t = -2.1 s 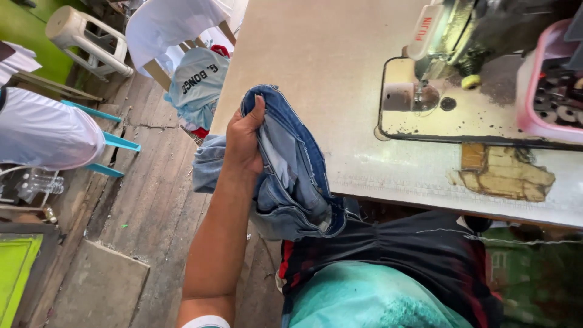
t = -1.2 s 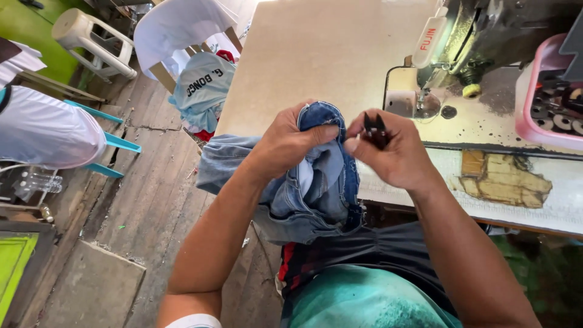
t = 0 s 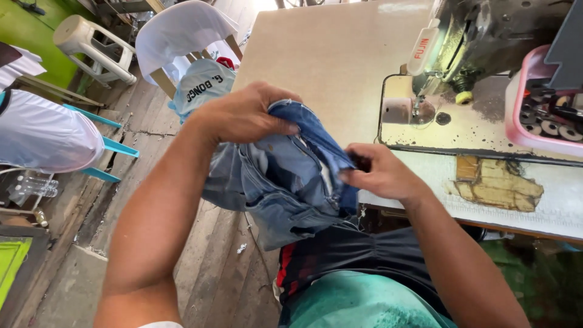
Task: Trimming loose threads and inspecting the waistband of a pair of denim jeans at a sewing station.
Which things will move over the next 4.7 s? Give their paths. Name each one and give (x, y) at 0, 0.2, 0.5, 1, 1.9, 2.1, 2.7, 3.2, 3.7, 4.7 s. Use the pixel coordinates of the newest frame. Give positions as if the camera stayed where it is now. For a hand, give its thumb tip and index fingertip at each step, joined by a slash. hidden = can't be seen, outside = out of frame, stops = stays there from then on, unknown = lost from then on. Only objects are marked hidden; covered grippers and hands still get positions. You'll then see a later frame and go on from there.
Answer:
blue denim jeans: (287, 178) (287, 175) (300, 177) (295, 177) (299, 183) (293, 186) (293, 185) (297, 199) (293, 192) (290, 186)
black thread snips: (359, 161) (407, 181) (479, 158) (464, 158) (449, 189) (366, 256) (336, 248) (341, 156) (362, 148) hidden
left hand: (297, 137)/(313, 122) (288, 112)/(328, 104) (273, 120)/(289, 101) (289, 109)/(286, 127) (300, 115)/(314, 117) (288, 113)/(300, 121) (262, 136)/(267, 143) (267, 151)/(270, 161) (250, 135)/(255, 129) (228, 148)/(241, 141)
right hand: (340, 176)/(338, 172) (399, 226)/(383, 198) (458, 175)/(437, 166) (433, 164)/(432, 163) (421, 204)/(413, 190) (335, 263)/(330, 238) (314, 251)/(304, 235) (318, 161)/(316, 154) (343, 154)/(337, 151) (568, 145)/(561, 113)

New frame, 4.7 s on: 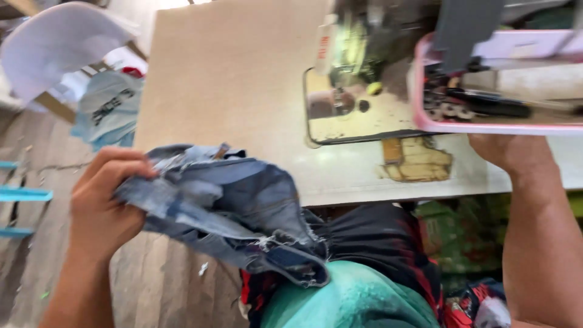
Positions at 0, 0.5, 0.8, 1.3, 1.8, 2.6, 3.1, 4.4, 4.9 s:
blue denim jeans: (228, 208) (229, 209) (230, 211) (224, 218) (164, 189) (92, 148) (213, 190) (170, 226) (235, 197)
left hand: (143, 182)/(155, 172) (148, 186)/(157, 175) (154, 190)/(162, 181) (142, 178)/(150, 163) outside outside (120, 87)/(128, 66) (89, 122)/(115, 118) (287, 118)/(289, 113)
right hand: (472, 113)/(462, 85) (513, 101)/(528, 79) (490, 133)/(495, 130) (335, 287)/(303, 254) (298, 228)/(292, 214) (305, 218)/(285, 195) (294, 248)/(290, 244) (245, 222)/(238, 187) (355, 162)/(342, 147)

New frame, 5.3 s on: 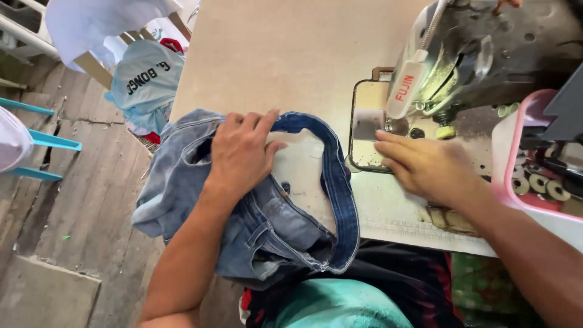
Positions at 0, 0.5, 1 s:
blue denim jeans: (246, 205) (265, 177) (261, 161)
left hand: (280, 143)/(276, 114) (333, 86)/(341, 77) (356, 158)/(368, 155)
right hand: (385, 159)/(379, 148) (386, 180)/(379, 171) (370, 169)/(366, 160)

